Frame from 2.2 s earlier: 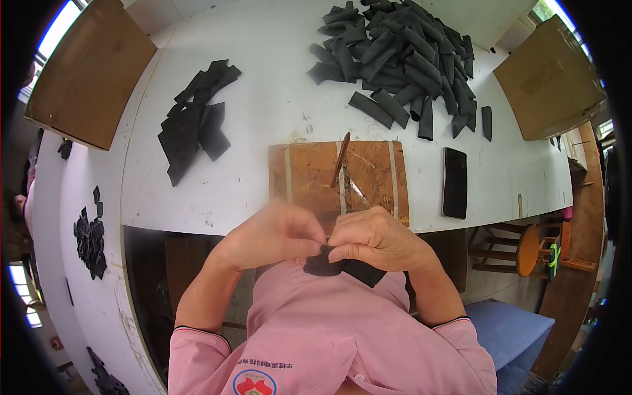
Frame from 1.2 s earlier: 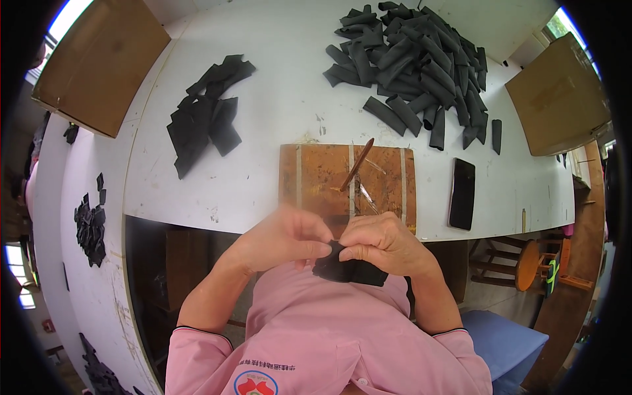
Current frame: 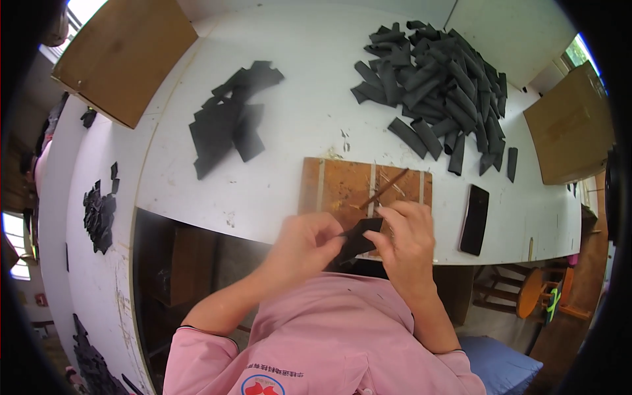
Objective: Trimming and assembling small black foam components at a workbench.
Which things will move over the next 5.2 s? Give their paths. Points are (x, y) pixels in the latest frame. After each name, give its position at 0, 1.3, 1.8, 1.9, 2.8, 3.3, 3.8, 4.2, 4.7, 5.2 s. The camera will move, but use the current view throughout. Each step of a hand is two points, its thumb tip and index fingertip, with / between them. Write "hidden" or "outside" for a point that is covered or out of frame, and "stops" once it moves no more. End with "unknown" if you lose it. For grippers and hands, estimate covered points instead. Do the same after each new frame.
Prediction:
black foam sleeve: (355, 242) (353, 250) (347, 267) (342, 286) (379, 174) (367, 186) (387, 193) (372, 190) (392, 192) (383, 196)
left hand: (341, 243)/(342, 244) (339, 256)/(339, 231) (330, 277)/(350, 237) (338, 295)/(362, 246) (357, 159)/(380, 147) (346, 174)/(364, 161) (377, 185)/(375, 183) (363, 189)/(362, 181) (403, 200)/(399, 191) (397, 189)/(400, 184)
right hand: (372, 242)/(381, 227) (362, 238)/(356, 253) (357, 247)/(356, 254) (357, 253)/(356, 258) (402, 158)/(401, 183) (381, 170)/(378, 189) (380, 210)/(395, 178) (374, 207)/(389, 204) (374, 207)/(374, 201) (370, 214)/(374, 204)

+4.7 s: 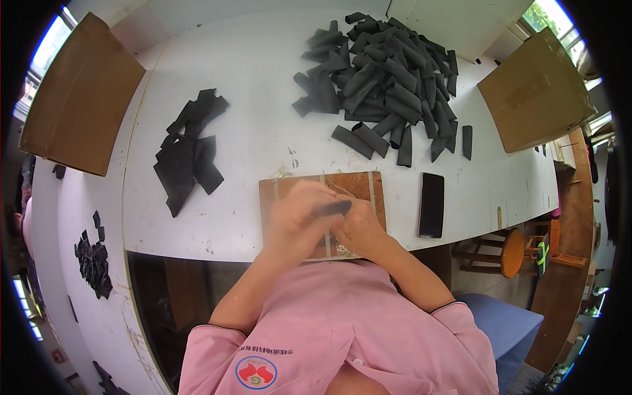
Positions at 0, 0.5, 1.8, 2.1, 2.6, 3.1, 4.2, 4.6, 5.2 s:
black foam sleeve: (333, 208) (326, 213) (313, 218) (401, 131) hidden hidden hidden hidden hidden
black foam sleeve: (204, 153) (204, 153) (204, 153) (204, 153) (218, 146) (303, 246) (324, 241) (330, 226) (328, 224)
left hand: (340, 218)/(335, 210) (331, 213)/(336, 204) (290, 214)/(294, 211) (265, 187)/(261, 182) (222, 155)/(220, 151) (303, 233)/(307, 230) (314, 253)/(312, 244) (312, 241)/(304, 228) (319, 237)/(318, 228)
right hand: (321, 222)/(321, 216) (320, 227)/(322, 217) (317, 230)/(328, 226) (363, 155)/(349, 174) (348, 205)/(346, 215) (302, 254)/(310, 240) (331, 230)/(336, 209) (333, 221)/(333, 225) (332, 224)/(339, 225)

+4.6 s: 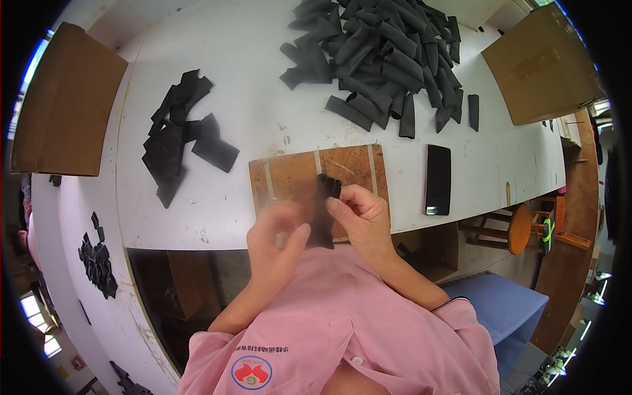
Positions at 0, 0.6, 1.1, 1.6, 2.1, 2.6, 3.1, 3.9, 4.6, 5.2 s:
black foam sleeve: (324, 209) (322, 207) (327, 222) (321, 213) (306, 222) (282, 196) (297, 210) (312, 240) (289, 193) (299, 207)
left hand: (306, 227)/(296, 213) (313, 222)/(311, 211) (309, 215)/(312, 214) (300, 226)/(291, 218) (307, 224)/(303, 225) (288, 223)/(287, 218) (297, 222)/(294, 206) (311, 230)/(305, 213) (270, 185)/(280, 163) (287, 212)/(283, 205)
right hand: (328, 203)/(329, 207) (327, 207)/(335, 207) (319, 218)/(322, 201) (321, 212)/(332, 211) (316, 227)/(324, 217) (308, 222)/(305, 216) (313, 224)/(313, 229) (326, 218)/(336, 216) (300, 173)/(308, 189) (311, 222)/(320, 189)

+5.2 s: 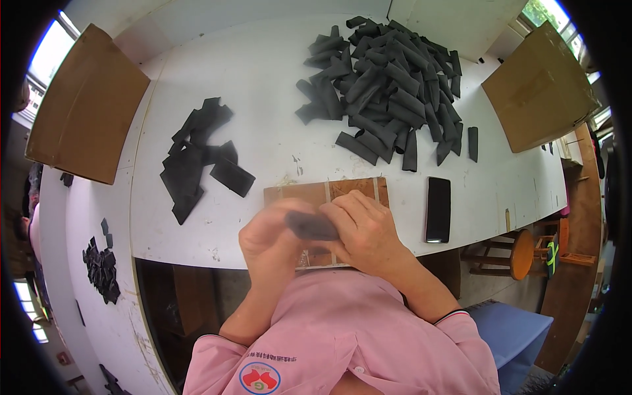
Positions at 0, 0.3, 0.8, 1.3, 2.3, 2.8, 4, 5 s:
black foam sleeve: (312, 226) (313, 220) (330, 220) (304, 219) (313, 223) (308, 217) (306, 219) (319, 220)
left hand: (301, 230)/(298, 225) (313, 231)/(309, 222) (345, 227)/(339, 213) (272, 208)/(282, 214) (297, 221)/(299, 219) (281, 204)/(265, 186) (287, 216)/(293, 211) (314, 225)/(308, 220)
right hand: (320, 244)/(330, 214) (324, 230)/(331, 225) (322, 232)/(327, 222) (314, 230)/(323, 224) (312, 235)/(329, 229) (318, 233)/(336, 228) (318, 228)/(323, 214) (320, 225)/(330, 215)

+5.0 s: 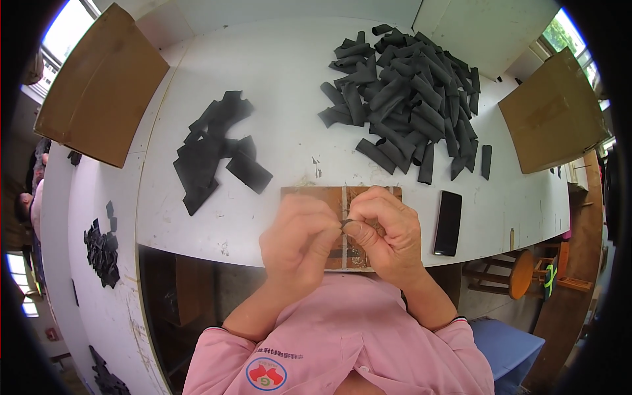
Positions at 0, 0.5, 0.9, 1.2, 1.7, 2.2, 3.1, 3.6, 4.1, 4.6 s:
brown wooden stick: hidden hidden hidden hidden hidden hidden (353, 225) (357, 215) (361, 209) (359, 204)
black foam sleeve: (345, 225) (337, 230) (346, 231) (359, 225) (356, 230) (356, 222) hidden hidden hidden hidden
black foam sleeve: (250, 172) (250, 172) (250, 172) (250, 172) (250, 172) (250, 172) (301, 215) (326, 224) (317, 228) (316, 230)
left hand: (340, 229)/(334, 224) (333, 225)/(329, 220) (338, 231)/(335, 222) (342, 232)/(341, 217) (341, 225)/(345, 220) (335, 214)/(337, 214) (289, 209)/(290, 205) (305, 221)/(304, 211) (291, 256)/(291, 234) (303, 256)/(301, 243)
right hand: (345, 230)/(356, 221) (343, 225)/(353, 220) (351, 221)/(360, 218) (379, 220)/(385, 215) (356, 234)/(363, 222) (354, 221)/(358, 216) (309, 258)/(316, 239) (313, 243)/(313, 239) (318, 233)/(310, 241) (321, 232)/(314, 236)

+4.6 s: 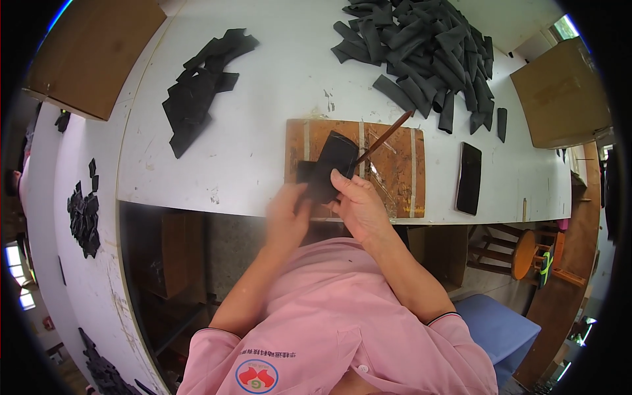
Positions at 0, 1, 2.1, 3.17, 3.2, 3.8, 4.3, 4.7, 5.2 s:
brown wooden stick: (384, 137) (377, 126) (364, 136) hidden hidden hidden hidden hidden hidden
black foam sleeve: (332, 166) (367, 204) (354, 176) (392, 201) (395, 176) (387, 140) (377, 127) (395, 137) (371, 136)
black foam sleeve: (305, 174) (283, 166) stops
left hand: (310, 204)/(308, 189) (346, 228)/(342, 217) (331, 200)/(334, 188) (366, 152)/(383, 121) (362, 135)/(382, 105) (372, 134)/(379, 111) (392, 130)/(389, 120) (395, 137)/(399, 127) (339, 120)/(348, 121)
right hand: (338, 168)/(328, 175) (375, 201)/(357, 211) (358, 202)/(355, 207) (415, 129)/(404, 151) (412, 117)/(403, 141) (382, 134)/(381, 135) (366, 158)/(373, 149) (368, 156)/(371, 153) (361, 161)/(376, 162)

